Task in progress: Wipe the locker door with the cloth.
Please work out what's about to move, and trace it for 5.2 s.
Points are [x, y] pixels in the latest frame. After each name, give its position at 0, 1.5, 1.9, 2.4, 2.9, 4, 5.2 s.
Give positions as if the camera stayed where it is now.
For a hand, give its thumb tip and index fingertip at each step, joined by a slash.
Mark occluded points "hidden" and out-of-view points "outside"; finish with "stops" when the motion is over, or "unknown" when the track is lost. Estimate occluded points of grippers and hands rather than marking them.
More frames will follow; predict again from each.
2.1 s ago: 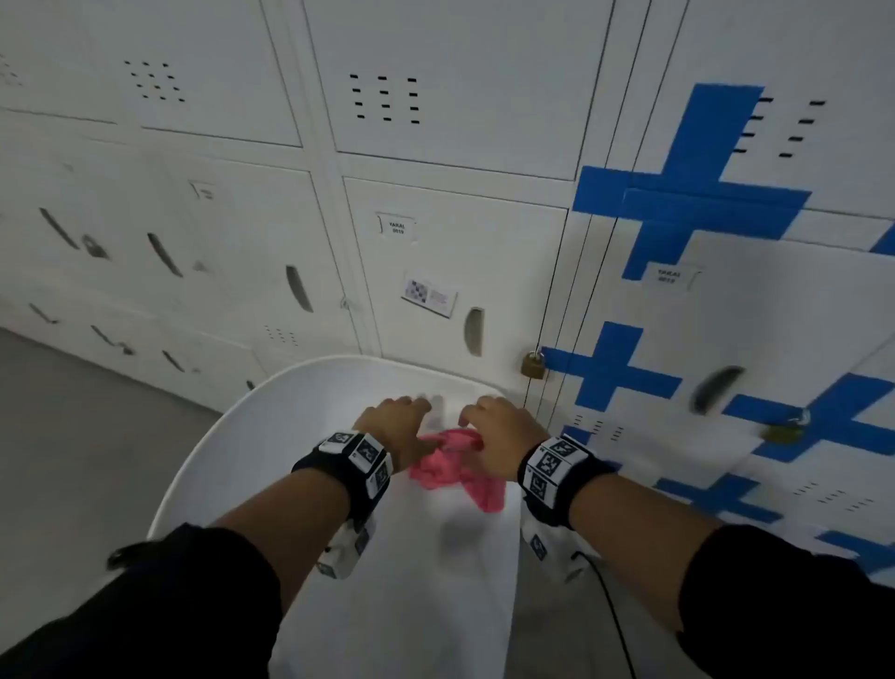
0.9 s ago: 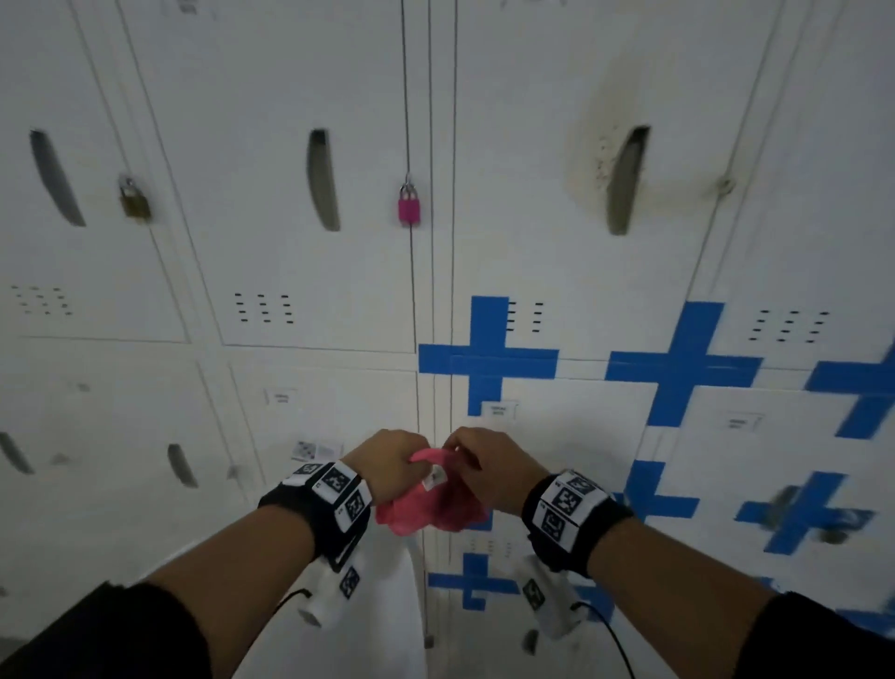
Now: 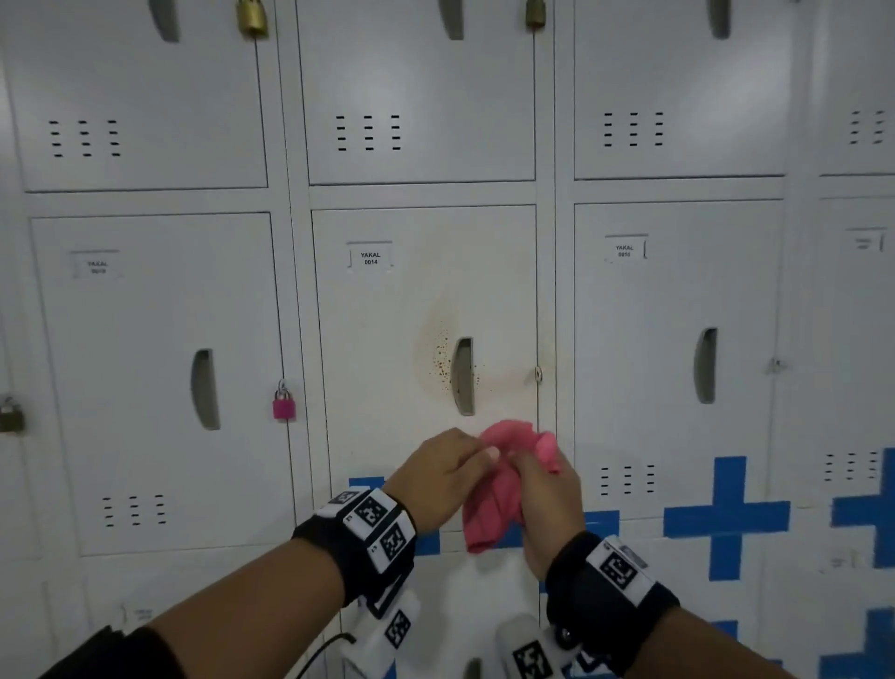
pink cloth: [505, 479] [512, 306] [500, 355] [500, 339] [458, 358] [468, 359] [457, 311]
left hand: [497, 450]/[490, 472] [410, 448]/[350, 346] [408, 448]/[351, 347] [409, 448]/[351, 346] [407, 450]/[351, 346] [406, 449]/[351, 347] [381, 410]/[373, 323]
right hand: [510, 454]/[501, 447] [504, 338]/[523, 292] [490, 395]/[500, 347] [496, 370]/[513, 319] [468, 395]/[455, 351] [480, 383]/[469, 336] [464, 341]/[449, 294]

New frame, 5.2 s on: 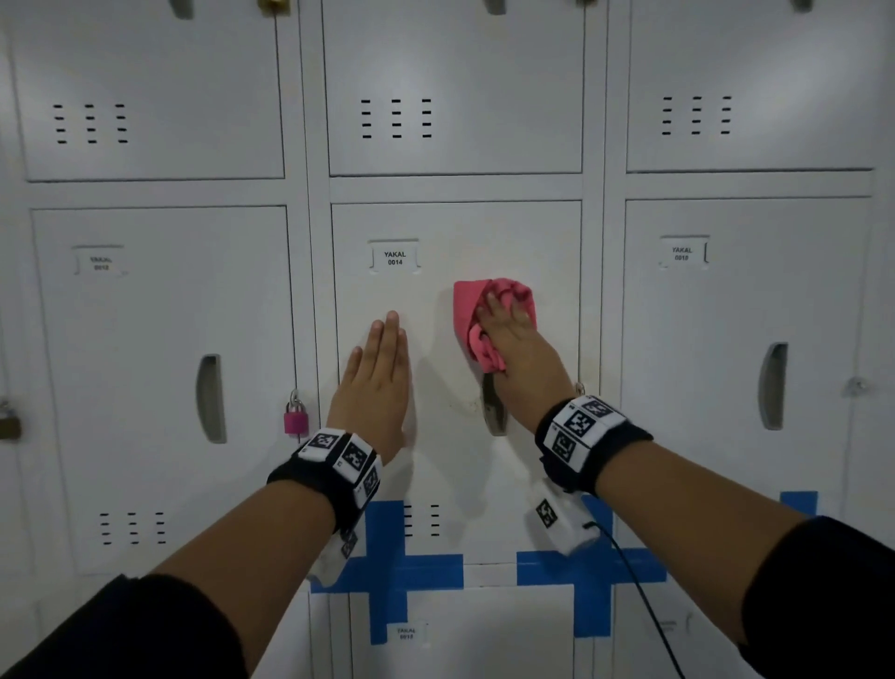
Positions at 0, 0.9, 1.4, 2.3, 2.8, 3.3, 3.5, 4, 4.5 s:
pink cloth: [489, 319] [499, 288] [466, 391] [490, 377] [533, 362] [531, 405] [522, 450] [499, 360] [495, 434]
right hand: [497, 353]/[481, 299] [513, 317]/[498, 275] [462, 419]/[439, 402] [493, 407]/[469, 377] [522, 375]/[507, 354] [524, 450]/[514, 394] [523, 496]/[505, 450] [493, 403]/[487, 346] [507, 473]/[488, 434]

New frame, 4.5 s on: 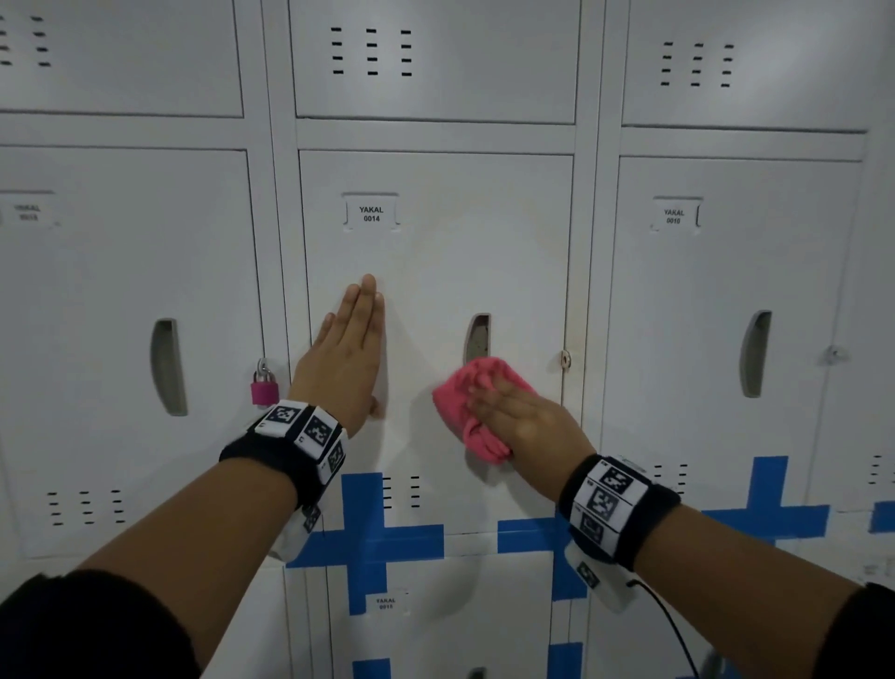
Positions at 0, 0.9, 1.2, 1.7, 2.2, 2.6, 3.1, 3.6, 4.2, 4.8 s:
pink cloth: [478, 403] [481, 354] [479, 388] [531, 317] [472, 399] [515, 362] [505, 366] [468, 335] [481, 403] [498, 374]
left hand: [379, 404]/[372, 293] [378, 403]/[372, 294] [377, 402]/[371, 294] [355, 381]/[371, 293] [374, 399]/[371, 294] [380, 401]/[371, 293] [365, 398]/[370, 296] [351, 379]/[371, 293] [378, 404]/[371, 293] [377, 396]/[367, 289]
right hand: [490, 442]/[471, 403] [471, 412]/[468, 359] [479, 427]/[470, 376] [547, 318]/[544, 291] [472, 448]/[450, 400] [509, 391]/[497, 352] [479, 429]/[493, 348] [444, 394]/[441, 319] [476, 440]/[457, 416] [472, 435]/[497, 348]

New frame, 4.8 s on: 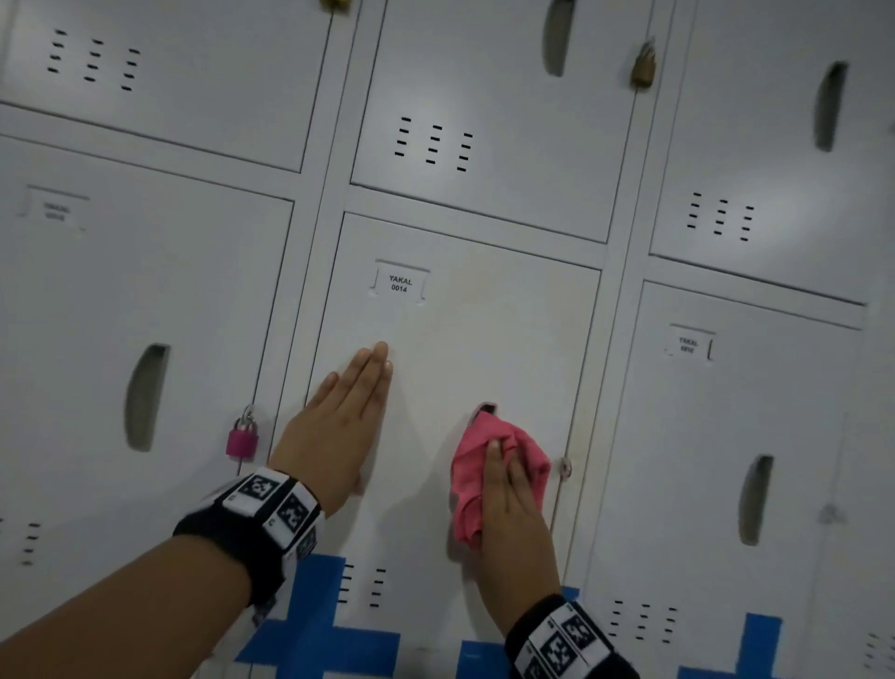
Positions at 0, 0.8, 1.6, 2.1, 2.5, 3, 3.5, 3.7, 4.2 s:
pink cloth: [494, 470] [480, 400] [519, 430] [468, 500] [470, 447] [468, 429] [461, 497] [462, 508] [518, 450]
left hand: [361, 470]/[379, 357] [356, 476]/[382, 362] [343, 455]/[384, 363] [362, 489]/[381, 365] [349, 470]/[384, 361] [354, 472]/[382, 362] [368, 485]/[383, 364] [365, 488]/[383, 365] [361, 479]/[382, 363]
right hand: [454, 533]/[498, 443] [473, 439]/[474, 384] [515, 447]/[541, 386] [452, 574]/[488, 486] [454, 455]/[515, 403] [458, 451]/[465, 436] [471, 477]/[479, 489] [478, 495]/[484, 499] [539, 429]/[525, 448]

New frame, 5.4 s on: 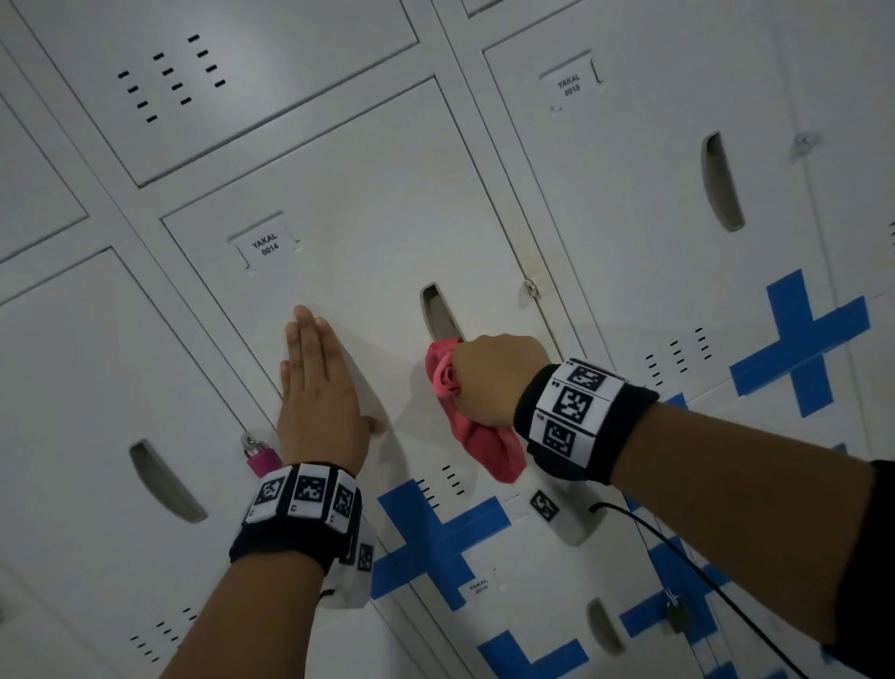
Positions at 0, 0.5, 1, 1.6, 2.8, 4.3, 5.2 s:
pink cloth: [468, 406] [468, 362] [447, 366] [427, 340] [437, 365] [471, 398] [481, 403]
left hand: [382, 426]/[313, 325] [386, 422]/[312, 323] [384, 419]/[309, 323] [370, 412]/[306, 322] [382, 416]/[310, 322] stops
right hand: [461, 378]/[472, 381] [474, 379]/[466, 331] [445, 378]/[456, 345] [447, 344]/[450, 330] [444, 367]/[448, 348] [470, 417]/[466, 394] [477, 417]/[476, 381]

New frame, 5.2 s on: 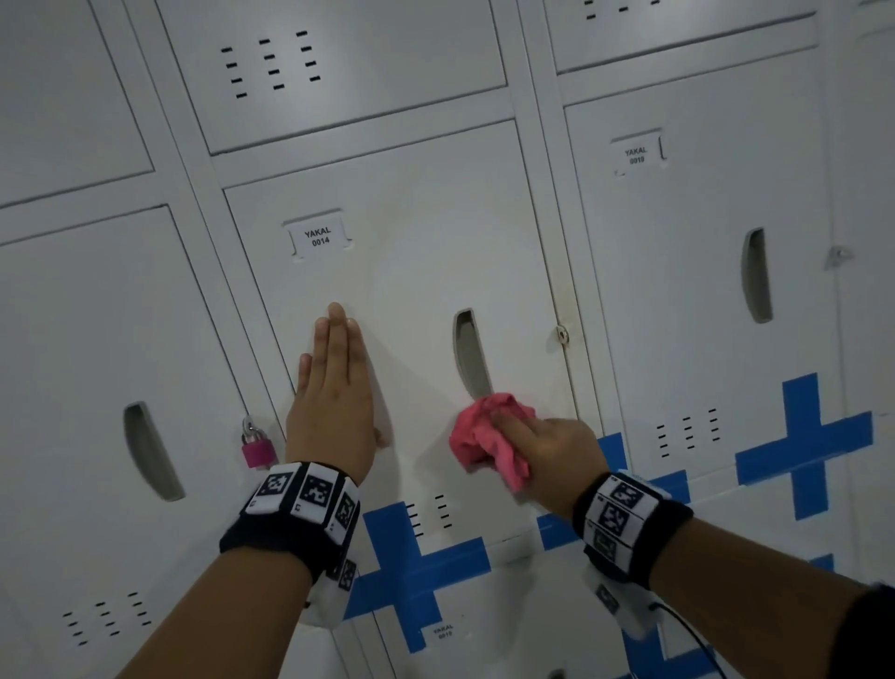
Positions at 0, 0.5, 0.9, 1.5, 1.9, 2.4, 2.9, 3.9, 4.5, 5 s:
pink cloth: [491, 437] [447, 350] [472, 359] [444, 377] [473, 431] [460, 396] [472, 444] [473, 347] [451, 405] [494, 307]
left hand: [386, 434]/[342, 323] [366, 422]/[342, 319] [356, 410]/[340, 320] [344, 401]/[339, 318] [377, 431]/[342, 322] [351, 410]/[339, 319] [377, 426]/[341, 322] [361, 422]/[342, 320] [386, 433]/[340, 321] [381, 425]/[337, 318]
right hand: [484, 450]/[489, 414] [447, 358]/[450, 340] [482, 372]/[478, 336] [450, 354]/[470, 371] [482, 389]/[497, 407] [476, 362]/[489, 376] [473, 410]/[486, 429] [487, 353]/[484, 289] [483, 427]/[480, 408] [499, 325]/[498, 260]

